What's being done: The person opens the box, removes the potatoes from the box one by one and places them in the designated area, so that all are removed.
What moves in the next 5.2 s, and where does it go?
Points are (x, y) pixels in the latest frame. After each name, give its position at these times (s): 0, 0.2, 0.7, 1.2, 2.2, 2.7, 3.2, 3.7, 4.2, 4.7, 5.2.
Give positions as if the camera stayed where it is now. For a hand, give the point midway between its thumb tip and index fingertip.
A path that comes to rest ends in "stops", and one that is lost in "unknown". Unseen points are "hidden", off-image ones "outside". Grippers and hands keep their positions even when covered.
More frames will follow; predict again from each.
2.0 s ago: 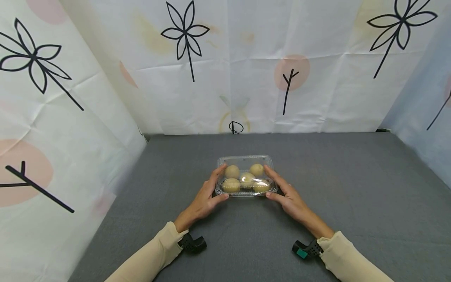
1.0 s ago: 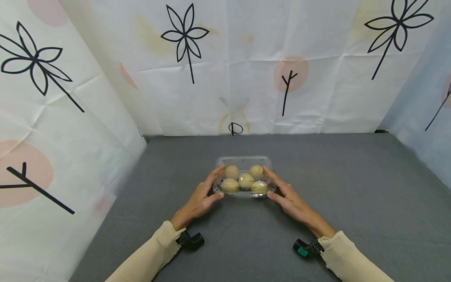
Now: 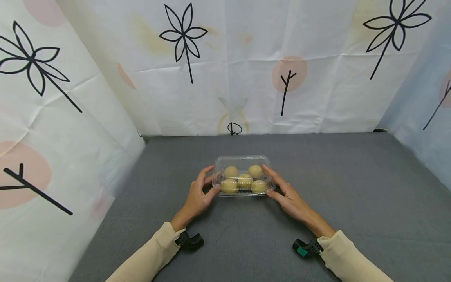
right hand: (264, 179) (264, 178) (266, 174) (266, 168) (266, 150) (264, 148) (262, 147) (261, 149) (265, 151) (261, 160) (256, 178)

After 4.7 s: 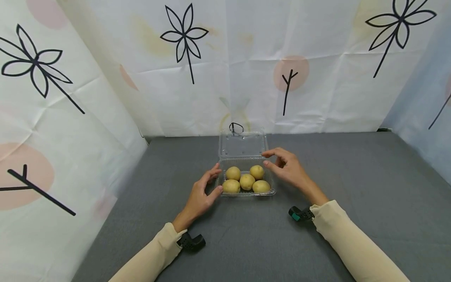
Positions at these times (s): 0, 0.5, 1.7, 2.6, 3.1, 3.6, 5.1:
small yellow potato: (261, 186) (261, 186) (260, 186) (260, 185) (261, 182) (261, 176) (234, 208)
right hand: (262, 160) (258, 178) (254, 187) (252, 187) (256, 181) (256, 176) (228, 212)

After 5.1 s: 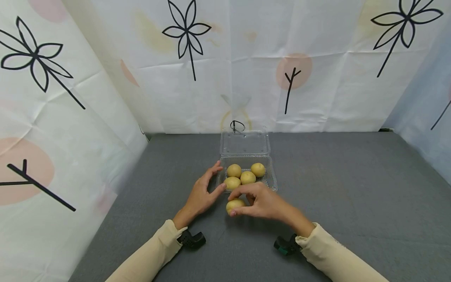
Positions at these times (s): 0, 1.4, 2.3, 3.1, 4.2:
small yellow potato: (235, 207) (232, 217) (230, 221) stops
right hand: (229, 210) (224, 220) (224, 223) (228, 212) (258, 173)

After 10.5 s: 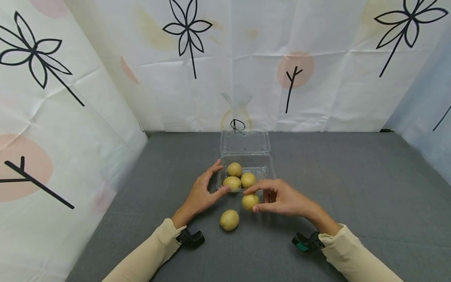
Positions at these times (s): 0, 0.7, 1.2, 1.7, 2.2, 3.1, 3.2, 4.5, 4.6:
small yellow potato: (250, 202) (249, 214) stops
right hand: (248, 203) (246, 215) (244, 218) (243, 218) (243, 218) (243, 213) (244, 208) (257, 182) (257, 181)

